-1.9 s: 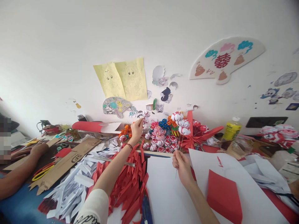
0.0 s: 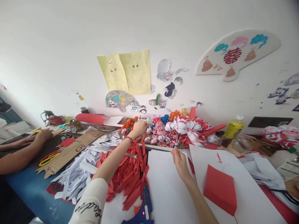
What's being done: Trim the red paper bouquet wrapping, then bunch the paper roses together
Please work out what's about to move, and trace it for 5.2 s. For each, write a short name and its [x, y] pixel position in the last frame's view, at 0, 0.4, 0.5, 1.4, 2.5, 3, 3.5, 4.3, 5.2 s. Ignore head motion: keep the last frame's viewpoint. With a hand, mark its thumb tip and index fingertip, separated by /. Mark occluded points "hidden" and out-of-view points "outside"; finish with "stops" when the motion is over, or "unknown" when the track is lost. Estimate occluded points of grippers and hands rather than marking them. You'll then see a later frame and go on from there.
bunch of red and white paper roses: [188, 128] [183, 134] [185, 132] [188, 130] [196, 139] [193, 149] [195, 153] [196, 145] [197, 145]
right hand: [176, 148]/[177, 158] [174, 149]/[172, 157] [174, 149]/[172, 159] [179, 149]/[170, 154] [175, 150]/[173, 154] [174, 150]/[173, 155] [175, 148]/[176, 157] [176, 149]/[175, 150] [183, 147]/[181, 150]

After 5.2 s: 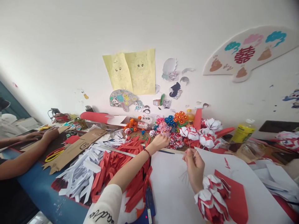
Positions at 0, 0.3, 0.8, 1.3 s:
bunch of red and white paper roses: [205, 149] [213, 153] [205, 143] [208, 144]
left hand: [168, 144]/[167, 140] [160, 133]/[163, 131] [168, 171]/[168, 177] [174, 191]/[177, 187]
right hand: [189, 150]/[186, 153] [188, 150]/[186, 152] [189, 154]/[181, 151] [186, 152]/[186, 163]

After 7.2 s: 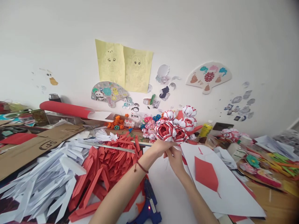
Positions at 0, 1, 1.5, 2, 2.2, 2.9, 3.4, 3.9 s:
bunch of red and white paper roses: [176, 124] [176, 125] [179, 135] [187, 131] [189, 127] [185, 126] [185, 128] [179, 125]
right hand: [166, 146]/[165, 155] [171, 150]/[173, 156] [175, 150]/[174, 150] [176, 149]/[177, 152] [176, 148]/[178, 154] [176, 148]/[177, 154] [178, 146]/[176, 152] [178, 146]/[177, 154]

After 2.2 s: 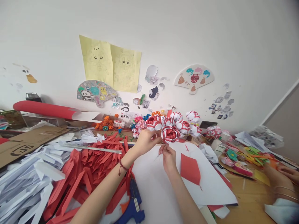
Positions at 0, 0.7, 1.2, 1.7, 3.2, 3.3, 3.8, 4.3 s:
bunch of red and white paper roses: [173, 126] [170, 126] [170, 127] [164, 124] [159, 125] stops
left hand: [160, 137]/[160, 138] [163, 141]/[161, 143] [161, 142]/[161, 145] [163, 143]/[162, 143] [167, 142]/[163, 148] [167, 142]/[161, 151] [167, 142]/[161, 148] unknown
right hand: [162, 147]/[164, 152] [162, 147]/[163, 152] [163, 144]/[162, 151] [163, 144]/[162, 152] [161, 145]/[159, 151] [161, 145]/[158, 151] [159, 145]/[157, 152] [157, 146]/[155, 151]

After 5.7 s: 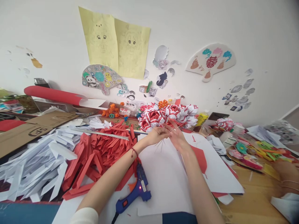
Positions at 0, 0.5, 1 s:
right hand: [171, 132]/[169, 121] [163, 129]/[165, 123] [161, 131]/[161, 128]

